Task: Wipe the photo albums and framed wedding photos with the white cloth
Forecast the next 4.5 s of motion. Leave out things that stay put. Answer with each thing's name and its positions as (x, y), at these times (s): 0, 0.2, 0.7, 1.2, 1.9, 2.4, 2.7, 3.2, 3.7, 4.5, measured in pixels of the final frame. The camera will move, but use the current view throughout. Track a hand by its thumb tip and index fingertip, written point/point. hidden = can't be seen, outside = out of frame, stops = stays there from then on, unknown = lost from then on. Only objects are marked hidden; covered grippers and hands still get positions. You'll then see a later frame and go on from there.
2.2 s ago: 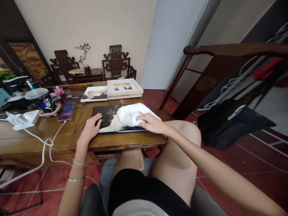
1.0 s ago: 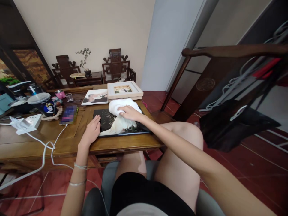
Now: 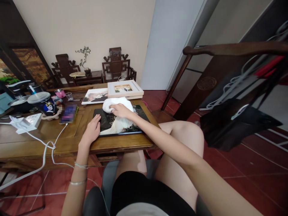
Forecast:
white cloth: (117, 105) (115, 110) (132, 115) (113, 123) (103, 107) (131, 104) (138, 117) (131, 105) (139, 117) (133, 104)
left hand: (100, 122)/(102, 117) (100, 122)/(103, 116) (101, 122)/(102, 117) (98, 117)/(98, 110) (102, 122)/(103, 117) stops
right hand: (113, 111)/(110, 112) (112, 119)/(108, 120) (133, 124)/(130, 128) (115, 136)/(110, 140) (101, 110)/(97, 112) (130, 108)/(129, 110) (143, 129)/(145, 132) (135, 109)/(136, 111) (146, 128)/(150, 130) (134, 108)/(135, 110)

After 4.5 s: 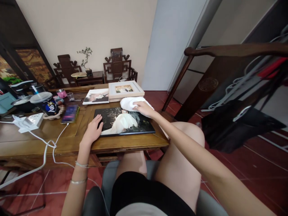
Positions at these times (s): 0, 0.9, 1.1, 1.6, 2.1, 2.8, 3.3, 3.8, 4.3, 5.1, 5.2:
white cloth: (134, 104) (130, 104) (133, 107) (130, 123) (124, 108) (117, 109) (121, 123) (132, 111) (119, 125) (108, 107) (115, 108)
right hand: (135, 109)/(136, 111) (131, 110)/(131, 113) (131, 114)/(129, 117) (137, 134)/(137, 140) (122, 116)/(117, 117) (116, 116)/(113, 118) (125, 134)/(121, 138) (126, 118)/(123, 119) (127, 134)/(129, 137) (108, 112)/(106, 115) (116, 111)/(115, 114)

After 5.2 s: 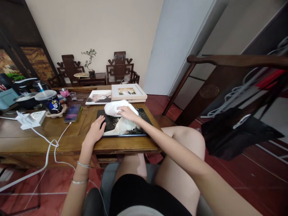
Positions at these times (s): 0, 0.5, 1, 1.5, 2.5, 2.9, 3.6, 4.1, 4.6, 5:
white cloth: (119, 109) (143, 121) (138, 110) (143, 114) (143, 115) (143, 124) (135, 126) (125, 109) (126, 127) (128, 114)
right hand: (119, 112)/(118, 115) (147, 134)/(146, 138) (141, 117)/(143, 119) (143, 125)/(139, 127) (143, 124)/(142, 127) (147, 135)/(146, 139) (136, 139)/(130, 141) (122, 115)/(119, 117) (124, 140)/(118, 140) (123, 122)/(118, 122)

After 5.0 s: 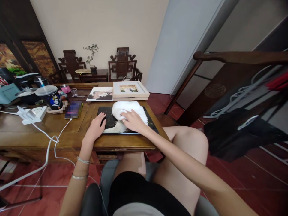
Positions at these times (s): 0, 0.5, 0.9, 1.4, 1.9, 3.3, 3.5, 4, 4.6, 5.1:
white cloth: (129, 112) (119, 124) (130, 108) (113, 106) (143, 113) (145, 122) (139, 108) (138, 120) (128, 105) (132, 128)
left hand: (106, 119)/(107, 115) (105, 116)/(105, 108) (107, 119)/(108, 116) stops
right hand: (124, 120)/(119, 119) (123, 136)/(121, 141) (128, 115)/(127, 117) (112, 111)/(110, 112) (145, 123)/(146, 127) (153, 135)/(158, 138) (141, 114)/(143, 117) (140, 132)/(140, 136) (126, 111)/(124, 113) (136, 142)/(133, 147)

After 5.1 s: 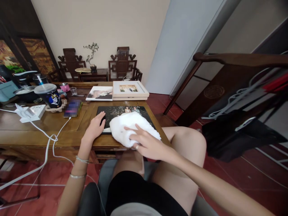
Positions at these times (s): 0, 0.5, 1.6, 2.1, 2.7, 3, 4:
white cloth: (131, 128) (124, 106) (121, 105) (128, 124) (117, 118) (126, 121) (141, 105)
left hand: (105, 119)/(106, 114) (104, 119)/(106, 114) (104, 119)/(106, 114) (104, 120)/(106, 114) (101, 113)/(102, 106) (105, 116)/(106, 113) (104, 119)/(106, 114)
right hand: (135, 142)/(132, 147) (120, 112)/(118, 114) (116, 110)/(114, 111) (133, 137)/(129, 141) (113, 129)/(107, 129) (132, 131)/(131, 135) (139, 110)/(138, 112)

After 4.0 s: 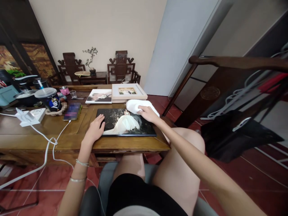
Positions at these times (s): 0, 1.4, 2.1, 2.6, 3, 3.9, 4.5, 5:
white cloth: (140, 107) (137, 123) (140, 121) (132, 111) (128, 118) (116, 125) (125, 122) (125, 92)
dark wedding photo panel with white back and stand: (126, 122) (126, 122) (126, 122) (126, 122) (126, 122) (126, 122) (126, 123) (120, 100)
left hand: (104, 122)/(106, 117) (104, 122)/(106, 117) (105, 122)/(106, 117) (104, 122)/(106, 117) (104, 122)/(106, 117) (99, 116)/(100, 110) (97, 113)/(97, 107) (92, 112)/(91, 103)
right hand: (138, 112)/(137, 114) (144, 134)/(146, 139) (142, 133)/(141, 137) (129, 118)/(129, 120) (126, 127)/(122, 129) (116, 139)/(111, 141) (113, 140)/(113, 133) (123, 108)/(119, 106)

